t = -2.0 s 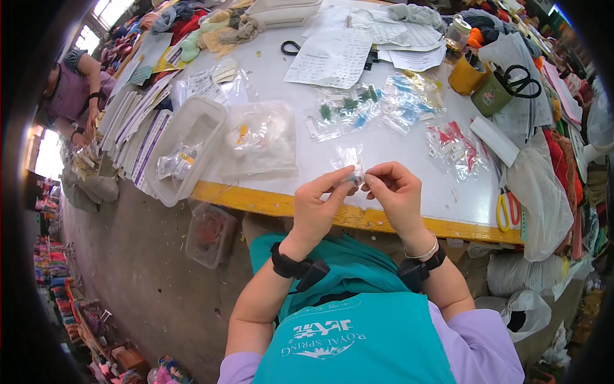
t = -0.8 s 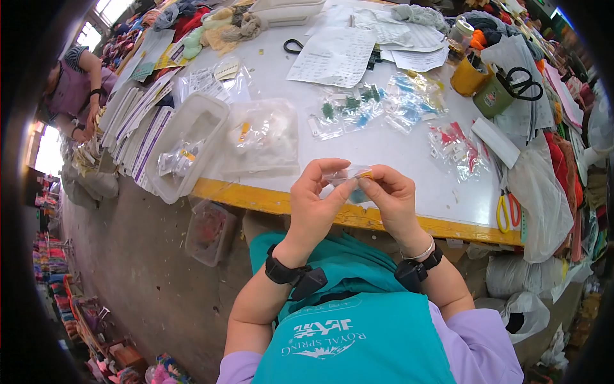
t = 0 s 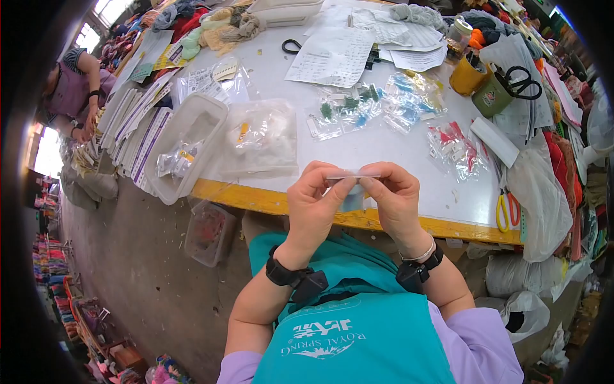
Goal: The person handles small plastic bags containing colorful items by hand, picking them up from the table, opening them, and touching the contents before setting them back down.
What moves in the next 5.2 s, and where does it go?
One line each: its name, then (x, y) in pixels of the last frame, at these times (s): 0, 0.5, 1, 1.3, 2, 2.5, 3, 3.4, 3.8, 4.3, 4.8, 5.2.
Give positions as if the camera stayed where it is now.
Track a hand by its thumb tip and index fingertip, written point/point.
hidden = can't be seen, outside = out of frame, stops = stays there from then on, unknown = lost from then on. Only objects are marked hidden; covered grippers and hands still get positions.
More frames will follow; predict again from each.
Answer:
left hand: (350, 183)/(350, 177) (351, 186)/(349, 183) (348, 185)/(347, 177) (346, 186)/(347, 176) (345, 182)/(345, 173) (346, 185)/(343, 179) (347, 187)/(344, 181) (346, 186)/(344, 176) (346, 186)/(345, 180) (349, 182)/(346, 176) (339, 183)/(339, 184) (339, 185)/(340, 175)

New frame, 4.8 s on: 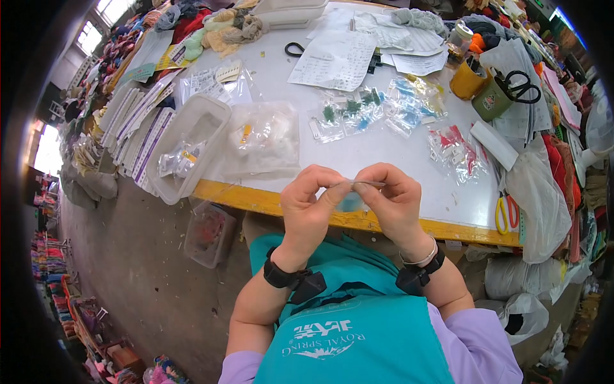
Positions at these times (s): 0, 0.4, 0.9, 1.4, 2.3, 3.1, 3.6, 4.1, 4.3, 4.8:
small zip bag with yellow label and blue contents: (352, 195) (346, 188) (349, 199) (340, 198) (304, 209) (195, 139) (195, 139) hidden hidden hidden
bunch of small clear packets of colored beads: hidden hidden hidden hidden hidden hidden hidden hidden (471, 164) (427, 179)
left hand: (343, 185)/(343, 185) (343, 186)/(345, 176) (347, 192)/(343, 188) (328, 185)/(330, 188) (279, 209)/(277, 206) (247, 183)/(246, 174) (239, 152)/(236, 146) (337, 193)/(340, 191) (338, 192)/(340, 189) (384, 190)/(391, 158)
right hand: (359, 187)/(359, 181) (363, 183)/(359, 177) (360, 191)/(357, 186) (353, 188)/(351, 185) (317, 196)/(312, 192) (335, 197)/(330, 195) (335, 200)/(331, 197) (463, 182)/(469, 175) (464, 177)/(468, 172) (434, 170)/(428, 169)

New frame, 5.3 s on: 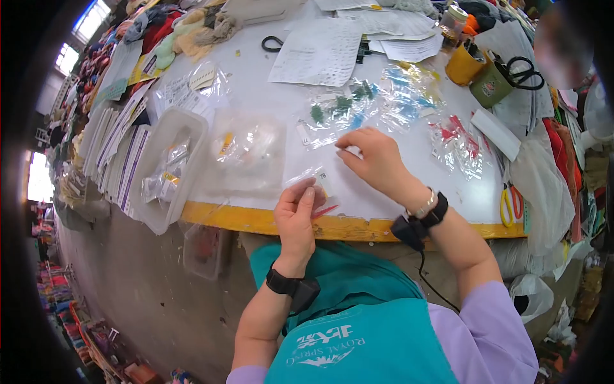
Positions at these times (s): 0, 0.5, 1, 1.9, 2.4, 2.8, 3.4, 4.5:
bunch of small clear packets of colored beads: (315, 194) (305, 190) (288, 181) (288, 179) (322, 182) (330, 180) (334, 182) (350, 178)
left hand: (307, 190)/(312, 181) (291, 189)/(298, 179) (277, 186)/(284, 170) (280, 184)/(287, 169) (301, 173)/(316, 167) (317, 175)/(326, 170) (318, 183)/(327, 176) (335, 180)/(342, 169)
right hand: (343, 153)/(343, 146) (322, 136)/(324, 133) (328, 137)/(331, 138) (329, 120)/(332, 116) (335, 170)/(342, 172) (390, 140)/(390, 138) (409, 95)/(408, 93) (369, 169)/(364, 173)

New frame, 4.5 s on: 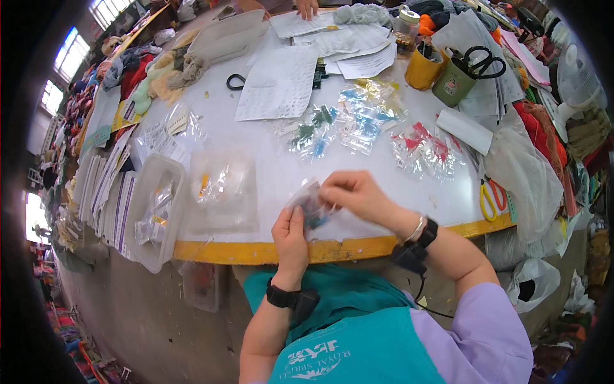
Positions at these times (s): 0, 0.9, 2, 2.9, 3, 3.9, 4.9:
bunch of small clear packets of colored beads: (312, 205) (313, 208) (286, 213) (299, 215) (298, 217) (290, 221) (302, 237)
left hand: (299, 209)/(305, 197) (298, 213)/(306, 208) (267, 211)/(280, 205) (276, 216)/(291, 207) (278, 216)/(294, 208) (273, 217)/(286, 211) (290, 237)/(289, 219)
right hand: (326, 195)/(323, 199) (397, 71)/(397, 72) (339, 246)/(335, 248) (312, 200)/(313, 202) (310, 202)/(311, 204) (297, 219)/(294, 207) (303, 226)/(300, 221)

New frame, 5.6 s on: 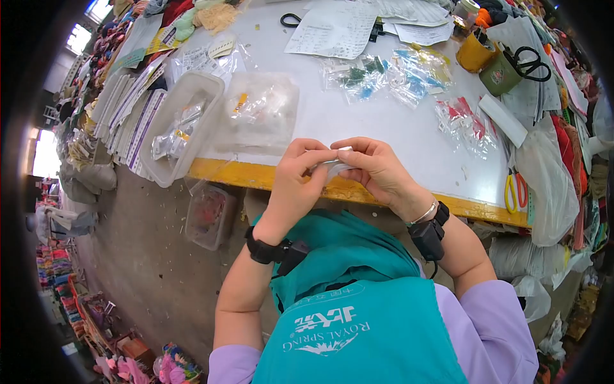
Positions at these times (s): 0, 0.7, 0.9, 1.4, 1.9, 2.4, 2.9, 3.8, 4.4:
bunch of small clear packets of colored beads: (336, 163) (325, 169) (324, 167) (319, 173) (313, 166) (319, 156) (336, 125) (350, 127) (352, 134)
small clear zip bag with yellow label: (246, 104) (246, 104) (246, 104) (246, 104) (247, 101) (255, 105) (283, 110) (343, 127) (348, 134)
left hand: (324, 165)/(335, 155) (310, 172)/(320, 165) (309, 175)/(319, 168) (301, 178)/(311, 170) (234, 122)/(240, 107) (243, 114)/(243, 110) (312, 119)/(313, 116) (351, 140)/(347, 138) (349, 137)/(345, 127)
right hand: (344, 152)/(335, 147) (333, 161)/(325, 159) (330, 162)/(323, 158) (321, 169)/(312, 163) (323, 166)/(316, 160) (331, 157)/(322, 151) (344, 131)/(340, 121) (360, 131)/(361, 129) (360, 138)/(361, 133)

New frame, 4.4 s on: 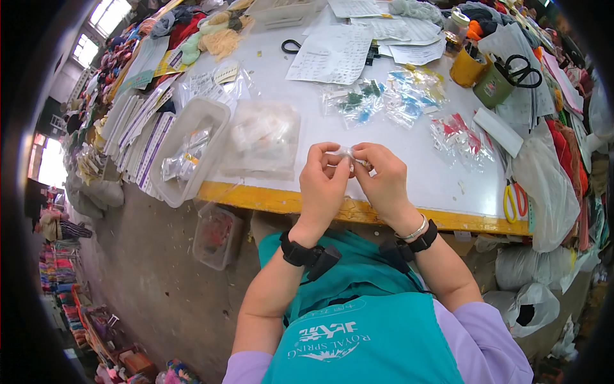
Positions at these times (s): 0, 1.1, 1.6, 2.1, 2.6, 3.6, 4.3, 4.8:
bunch of small clear packets of colored beads: (349, 158) (345, 174) (343, 173) (350, 177) (351, 192) (352, 209) (348, 204) (345, 209)
small clear zip bag with yellow label: (346, 157) (344, 172) (343, 172) (351, 173) (348, 186) (350, 203) (345, 198) (345, 204)
left hand: (346, 161)/(343, 152) (345, 170)/(338, 167) (332, 166)/(329, 171) (331, 182)/(333, 169) (323, 195)/(319, 188) (333, 218)/(325, 208) (335, 198)/(334, 186) (338, 198)/(335, 191)
right hand: (356, 161)/(357, 157) (354, 174)/(354, 162) (358, 174)/(354, 151) (354, 178)/(353, 168) (356, 186)/(352, 177) (354, 197)/(345, 191) (356, 190)/(352, 182) (355, 193)/(353, 186)

